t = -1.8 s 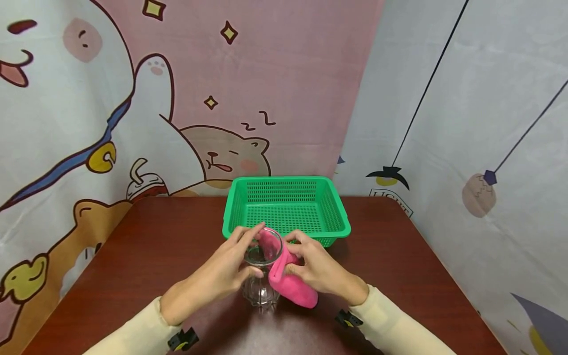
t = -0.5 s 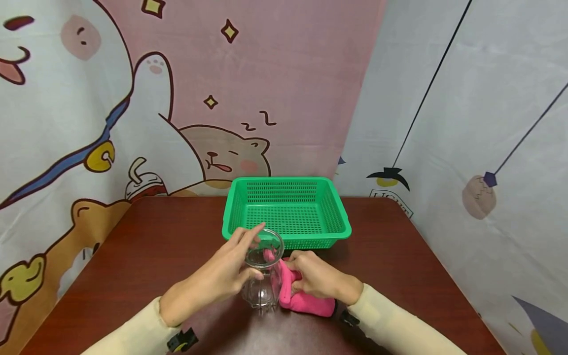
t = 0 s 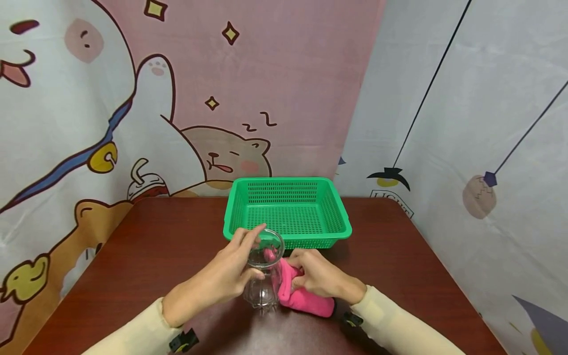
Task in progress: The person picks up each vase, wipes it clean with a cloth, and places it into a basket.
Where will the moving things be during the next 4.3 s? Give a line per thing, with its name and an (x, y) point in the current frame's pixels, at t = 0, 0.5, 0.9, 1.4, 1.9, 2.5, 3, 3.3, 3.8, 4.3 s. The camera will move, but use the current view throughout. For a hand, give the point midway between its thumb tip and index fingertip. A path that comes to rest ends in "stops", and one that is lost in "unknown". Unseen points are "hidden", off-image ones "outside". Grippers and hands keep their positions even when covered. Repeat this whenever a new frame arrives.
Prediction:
pink cloth: (299, 295) (295, 286) (292, 280) (291, 272) (291, 265) (290, 267) (289, 270) (289, 276) (291, 284) (296, 293)
right hand: (294, 284) (292, 276) (286, 266) (285, 253) (287, 245) (285, 251) (284, 257) (285, 264) (289, 274) (292, 282)

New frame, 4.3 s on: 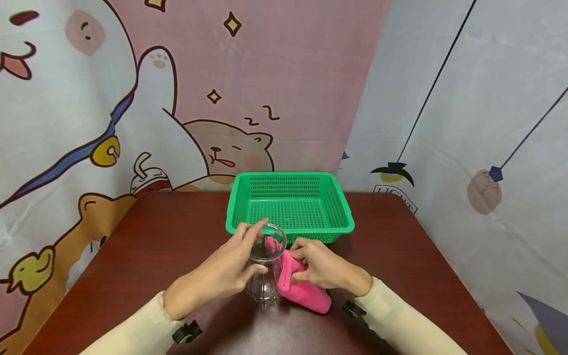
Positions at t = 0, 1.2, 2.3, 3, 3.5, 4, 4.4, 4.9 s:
pink cloth: (298, 288) (299, 286) (293, 270) (297, 262) (295, 263) (294, 265) (293, 272) (296, 280)
right hand: (294, 276) (291, 273) (288, 253) (292, 243) (291, 246) (291, 250) (289, 257) (292, 269)

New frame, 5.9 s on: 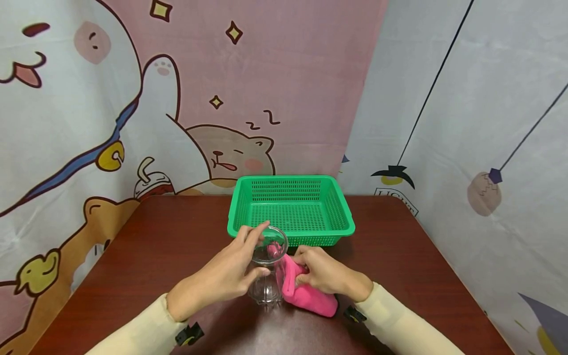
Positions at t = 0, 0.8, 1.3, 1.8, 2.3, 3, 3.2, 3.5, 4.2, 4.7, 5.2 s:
pink cloth: (303, 292) (304, 295) (301, 291) (298, 282) (296, 274) (297, 264) (296, 264) (295, 265) (294, 264) (293, 267) (293, 273)
right hand: (297, 281) (299, 283) (297, 280) (292, 269) (291, 259) (292, 247) (291, 248) (290, 248) (290, 252) (288, 256) (289, 262)

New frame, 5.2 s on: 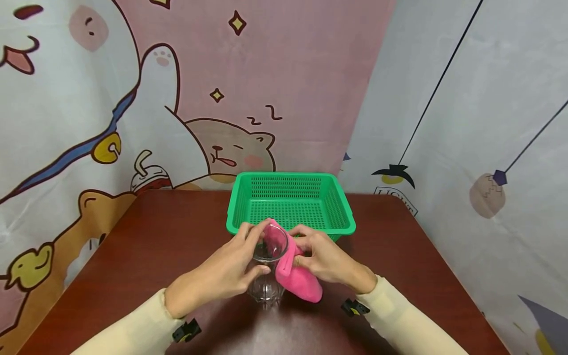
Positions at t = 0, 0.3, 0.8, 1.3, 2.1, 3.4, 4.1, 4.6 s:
pink cloth: (294, 271) (295, 275) (297, 282) (302, 287) (305, 291) (299, 279) (297, 272) (300, 259)
right hand: (289, 261) (291, 265) (295, 272) (300, 279) (300, 281) (295, 266) (292, 255) (298, 242)

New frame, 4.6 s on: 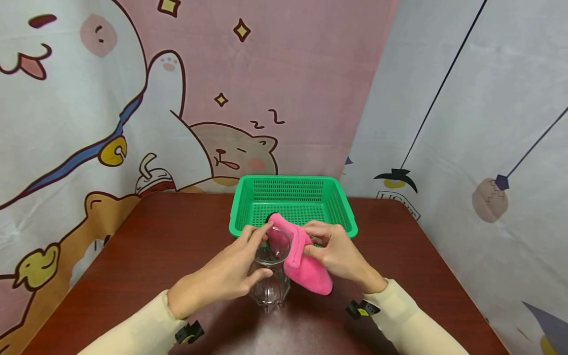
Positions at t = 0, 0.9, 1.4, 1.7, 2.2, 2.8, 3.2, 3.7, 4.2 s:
pink cloth: (302, 261) (312, 254) (315, 253) (315, 251) (308, 256) (300, 268) (298, 270) (296, 277) (298, 282)
right hand: (299, 244) (318, 241) (321, 241) (319, 240) (310, 243) (293, 249) (290, 258) (288, 260) (292, 268)

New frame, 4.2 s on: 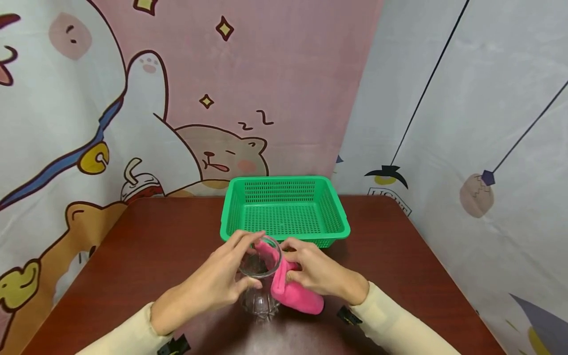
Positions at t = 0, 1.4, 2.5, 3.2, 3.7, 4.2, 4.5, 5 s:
pink cloth: (291, 287) (298, 297) (292, 282) (295, 266) (293, 268) (289, 271) (289, 276) (291, 285)
right hand: (285, 273) (288, 281) (284, 264) (287, 248) (287, 252) (285, 265) (284, 268) (286, 276)

